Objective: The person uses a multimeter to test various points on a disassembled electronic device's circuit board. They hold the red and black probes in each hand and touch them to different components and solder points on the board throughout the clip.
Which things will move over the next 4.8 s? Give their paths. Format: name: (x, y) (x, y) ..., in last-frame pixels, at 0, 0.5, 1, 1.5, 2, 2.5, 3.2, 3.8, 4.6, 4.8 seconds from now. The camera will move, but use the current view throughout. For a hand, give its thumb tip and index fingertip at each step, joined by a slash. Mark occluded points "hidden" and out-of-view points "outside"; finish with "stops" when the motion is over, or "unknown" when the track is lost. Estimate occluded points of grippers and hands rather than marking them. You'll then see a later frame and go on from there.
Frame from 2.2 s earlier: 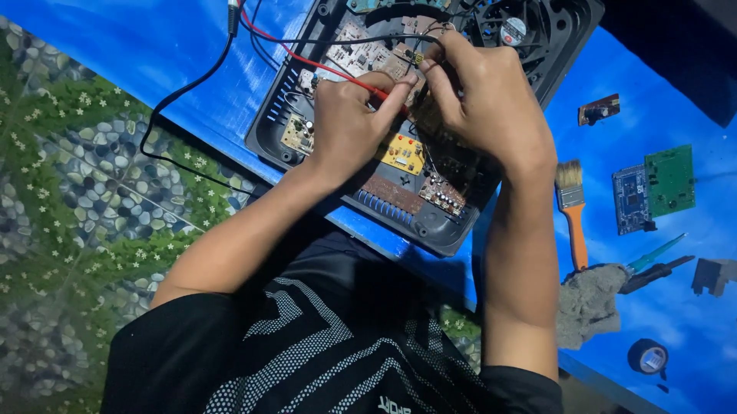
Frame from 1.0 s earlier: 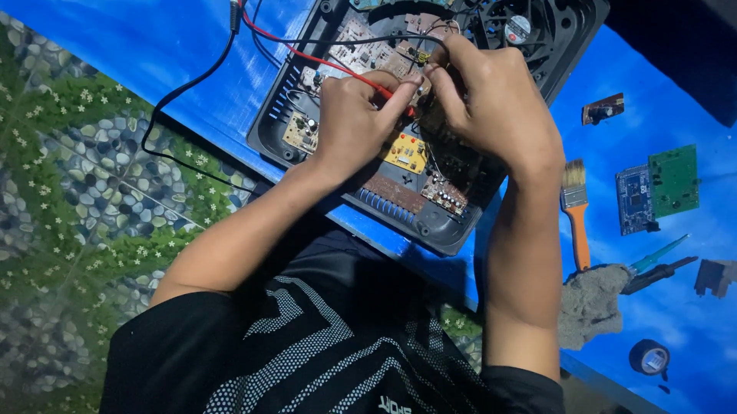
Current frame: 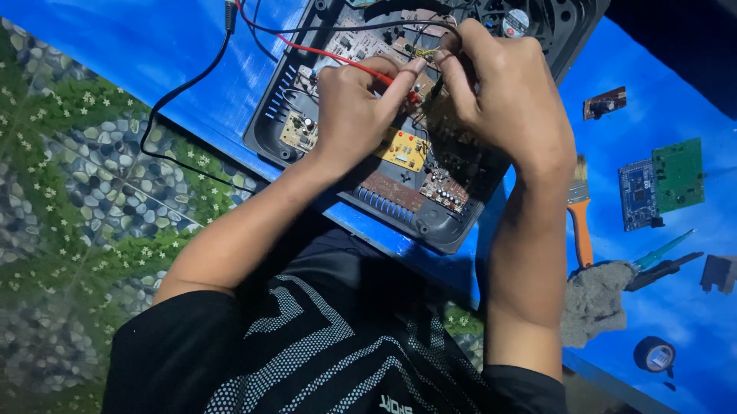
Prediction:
red multimeter probe: (388, 82) (390, 70) (393, 72) (392, 73) (388, 80) (389, 84) (386, 84) (390, 82) (408, 87) (410, 85)
left hand: (415, 68)/(408, 88) (417, 54)/(408, 81) (426, 60)/(416, 80) (425, 63)/(419, 82) (416, 65)/(407, 86) (417, 70)/(412, 90) (416, 69)/(405, 99) (421, 69)/(411, 90) (439, 75)/(423, 88) (439, 74)/(422, 88)
right hand: (449, 59)/(455, 48) (449, 58)/(457, 50) (449, 59)/(456, 52) (447, 58)/(453, 48) (442, 58)/(445, 50) (440, 58)/(444, 50) (448, 55)/(448, 38) (449, 56)/(451, 41) (470, 59)/(478, 44) (470, 58)/(476, 40)

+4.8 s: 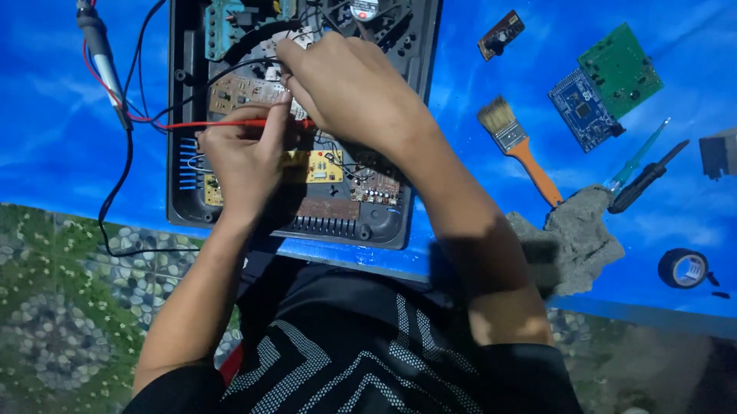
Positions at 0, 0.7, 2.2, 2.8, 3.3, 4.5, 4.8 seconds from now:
red multimeter probe: (265, 123) (263, 127) (256, 119) (261, 115) (262, 116) (247, 115) (240, 118)
left hand: (283, 102)/(283, 117) (281, 108)/(281, 115) (274, 97)/(283, 108) (278, 94)/(287, 103) (280, 96)/(290, 105) (264, 90)/(274, 102) (254, 93)/(265, 107)
right hand: (301, 75)/(299, 57) (300, 81)/(300, 66) (306, 59)/(306, 47) (310, 61)/(305, 49) (308, 65)/(301, 51) (294, 62)/(285, 50) (292, 63)/(289, 50)

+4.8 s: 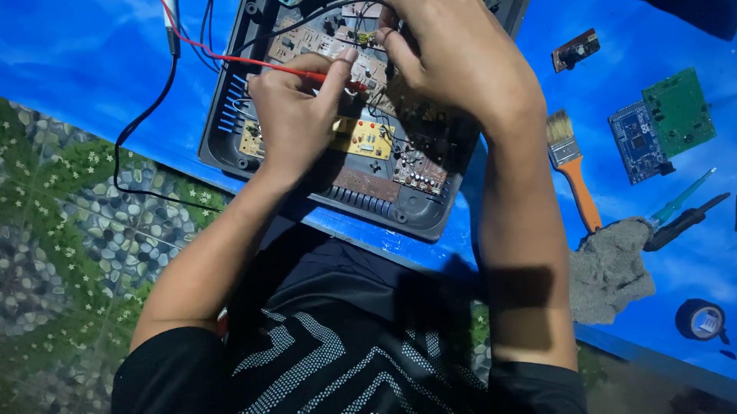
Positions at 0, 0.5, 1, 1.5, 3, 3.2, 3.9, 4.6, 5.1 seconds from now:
black multimeter probe: (391, 60) (388, 62) (391, 64) (395, 65) (378, 67) (377, 72) (379, 70) (384, 61) (380, 67)
left hand: (348, 54)/(349, 73) (354, 58)/(356, 79) (357, 59)/(357, 83) (351, 59)/(353, 79) (340, 60)/(342, 84) (341, 64)/(343, 84) (347, 65)/(348, 86) (338, 61)/(343, 85) (350, 71)/(355, 90)
right hand: (390, 34)/(392, 19) (391, 37)/(391, 25) (392, 39)/(395, 27) (396, 39)/(398, 25) (377, 43)/(379, 29) (377, 48)/(377, 31) (377, 49)/(374, 31) (386, 37)/(389, 27) (382, 49)/(377, 34)

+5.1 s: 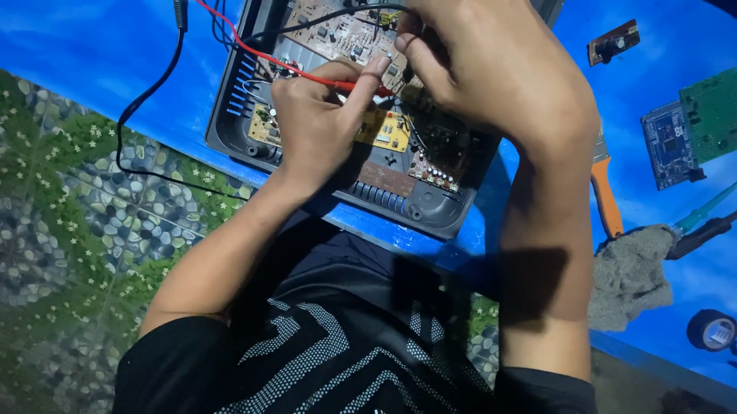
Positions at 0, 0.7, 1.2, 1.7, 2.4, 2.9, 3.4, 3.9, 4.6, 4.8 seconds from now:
red multimeter probe: (349, 86) (356, 86) (358, 86) (357, 87) (360, 87) (361, 89) (367, 89) (357, 90) (366, 86) (367, 85)
left hand: (379, 65)/(380, 85) (384, 65)/(382, 83) (385, 65)/(384, 80) (387, 67)/(385, 79) (391, 70)/(388, 79) (390, 69)/(389, 78) (394, 75)/(391, 84) (386, 71)/(385, 86) (395, 72)/(392, 81) (394, 72)/(393, 80)
right hand: (416, 42)/(413, 24) (414, 48)/(413, 31) (416, 48)/(412, 33) (416, 50)/(415, 32) (416, 53)/(413, 31) (422, 53)/(417, 32) (420, 56)/(418, 40) stops

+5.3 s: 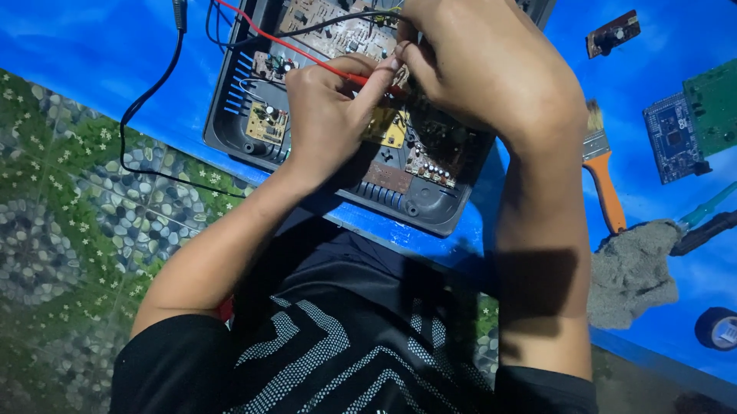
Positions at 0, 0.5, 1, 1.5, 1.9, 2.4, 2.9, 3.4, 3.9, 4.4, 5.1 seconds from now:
red multimeter probe: (364, 82) (363, 82) (361, 87) (363, 89) (366, 87) (364, 87) (366, 82) (371, 80) (374, 85) (380, 82) (382, 83)
black multimeter probe: (416, 61) (415, 62) (414, 63) (419, 66) (418, 65) (417, 66) (423, 59) (423, 56) (422, 57) (430, 57) (432, 57)
left hand: (390, 66)/(386, 74) (387, 67)/(386, 79) (389, 68)/(388, 83) (390, 72)/(390, 83) (394, 72)/(393, 81) (390, 69)/(389, 84) (396, 62)/(399, 76) (398, 66)/(399, 74) (403, 69)/(405, 75) stops
right hand: (420, 50)/(414, 30) (418, 49)/(414, 28) (417, 51)/(416, 33) (424, 53)/(425, 36) (422, 50)/(420, 31) (422, 51)/(418, 32) (428, 43)/(428, 28) (429, 43)/(429, 29) (428, 45)/(427, 33) (433, 48)/(436, 33) (436, 48)/(438, 36)

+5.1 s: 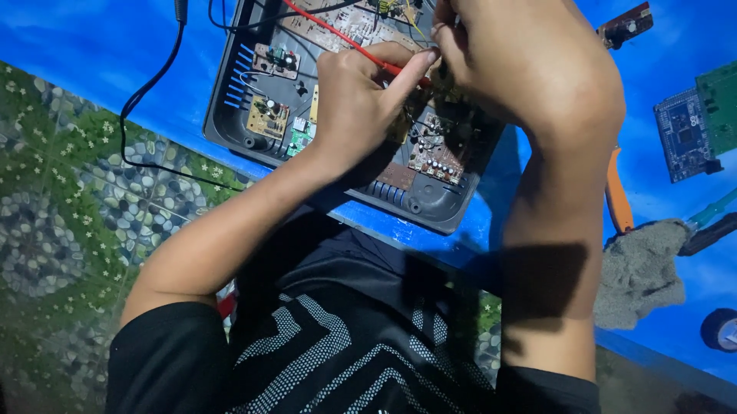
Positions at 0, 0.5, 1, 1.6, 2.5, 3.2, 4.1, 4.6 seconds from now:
red multimeter probe: (395, 70) (396, 74) (397, 73) (400, 74) (358, 77) (253, 102) (279, 106) (294, 108)
black multimeter probe: (448, 44) (450, 45) (449, 46) (448, 46) (437, 44) (347, 55) (355, 49) (353, 50)
left hand: (423, 57)/(420, 67) (429, 58)/(429, 61) (429, 58)/(429, 61) (429, 61)/(429, 66) (395, 54)/(398, 66) (277, 73)/(285, 82) (305, 79)/(310, 91) (319, 81)/(320, 97)
right hand: (452, 34)/(455, 21) (455, 35)/(458, 22) (454, 39)/(458, 23) (453, 35)/(457, 21) (440, 13)/(446, 5) (349, 30)/(348, 19) (344, 39)/(348, 35) (344, 40)/(349, 37)

